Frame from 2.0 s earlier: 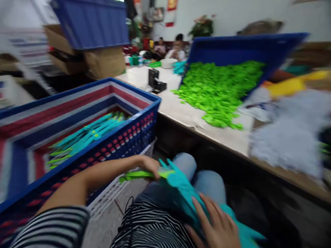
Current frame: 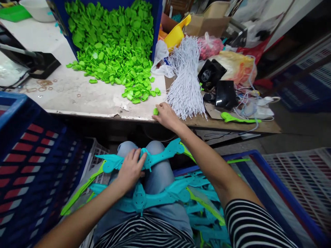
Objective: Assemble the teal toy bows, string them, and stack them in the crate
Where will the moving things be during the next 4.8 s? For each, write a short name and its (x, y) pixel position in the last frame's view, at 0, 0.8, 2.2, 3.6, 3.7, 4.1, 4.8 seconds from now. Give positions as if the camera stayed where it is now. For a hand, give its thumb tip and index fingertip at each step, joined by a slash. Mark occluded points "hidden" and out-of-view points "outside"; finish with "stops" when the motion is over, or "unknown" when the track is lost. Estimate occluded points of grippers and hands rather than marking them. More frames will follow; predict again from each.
green plastic cap: (156, 112) (149, 157) hidden hidden hidden hidden hidden
green plastic cap: hidden hidden (141, 99) (148, 161) stops
left hand: (141, 168)/(145, 153) (150, 153)/(147, 154) (148, 176)/(152, 160) (153, 154)/(149, 159) (154, 159)/(150, 160) (152, 158)/(150, 156) (141, 193)/(142, 179)
right hand: (153, 115)/(154, 109) (150, 164)/(146, 158) (139, 100)/(138, 101) (148, 168)/(145, 162) (147, 167)/(146, 161) (146, 166)/(145, 153) (158, 88)/(157, 86)

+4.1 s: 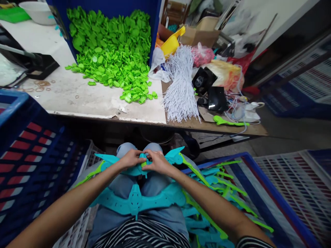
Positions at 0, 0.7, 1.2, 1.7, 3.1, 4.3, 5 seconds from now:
teal toy bow: (136, 201) (136, 197) (147, 194) (144, 195) (145, 197) (146, 198) (142, 198)
green plastic cap: hidden (157, 91) (155, 188) (146, 197) hidden hidden hidden
green plastic cap: hidden hidden hidden hidden (153, 113) (148, 206) (140, 193)
left hand: (149, 159)/(147, 157) (138, 194)/(139, 180) (151, 183)/(147, 188) (151, 190)/(147, 190) (143, 205)/(148, 193) (150, 199)/(144, 198) (135, 203)/(143, 191)
right hand: (143, 167)/(142, 153) (155, 91)/(154, 90) (156, 193)/(152, 185) (147, 201)/(144, 193) (151, 113)/(150, 110) (148, 208)/(147, 203) (159, 199)/(153, 187)

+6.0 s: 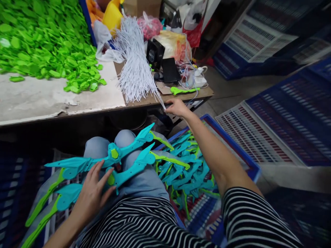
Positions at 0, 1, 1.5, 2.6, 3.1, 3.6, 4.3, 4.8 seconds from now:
teal toy bow: (110, 181) (110, 181) (110, 184) (111, 184) (111, 184) (111, 187) (110, 191) (110, 191)
white string: (159, 99) (165, 103) (177, 129) (168, 133) (137, 199) (145, 194) hidden hidden
white string: (161, 99) (165, 103) (179, 127) (171, 128) (171, 122) (172, 121) (172, 116) (168, 117)
left hand: (112, 183)/(114, 169) (145, 170)/(145, 161) (176, 178)/(175, 181) (185, 173)/(184, 176) unknown
right hand: (165, 114)/(165, 108) (167, 123)/(170, 124) (192, 169)/(191, 170) (186, 168)/(185, 169) (185, 170)/(187, 173) (185, 157)/(185, 159) (177, 154)/(177, 155) (174, 155)/(174, 151)

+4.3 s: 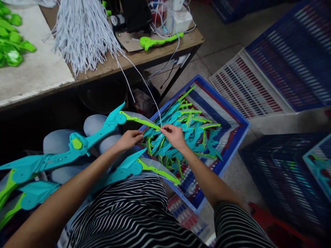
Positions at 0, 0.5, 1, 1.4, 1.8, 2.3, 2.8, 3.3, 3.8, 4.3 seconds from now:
teal toy bow: (78, 147) (78, 145) (78, 145) (83, 145) (72, 146) (67, 147) (69, 148) (62, 148) (74, 151) (81, 146)
white string: (145, 84) (141, 86) (86, 162) (74, 178) (23, 196) (6, 203) outside outside outside outside
left hand: (144, 136)/(146, 136) (153, 132)/(150, 136) outside outside/(6, 203) outside outside outside outside outside outside
right hand: (159, 128)/(159, 130) (155, 131)/(156, 126) (155, 132)/(158, 119) (69, 160)/(55, 150) (54, 159)/(48, 156) (49, 161)/(49, 153) (43, 162)/(41, 156) outside outside outside

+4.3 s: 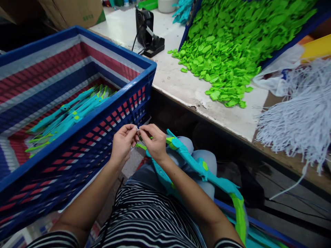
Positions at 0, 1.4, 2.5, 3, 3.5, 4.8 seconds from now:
teal toy bow: (203, 169) (203, 173) (205, 174) (201, 177) (191, 207) (201, 159)
white string: (139, 132) (143, 136) (195, 182) stops
left hand: (139, 127)/(136, 128) (147, 140)/(141, 141) (137, 154)/(135, 153) (235, 206)/(245, 179) unknown
right hand: (141, 129)/(137, 131) (145, 137)/(142, 139) (203, 173)/(201, 168) (252, 226)/(255, 214) outside (249, 206)/(247, 192)

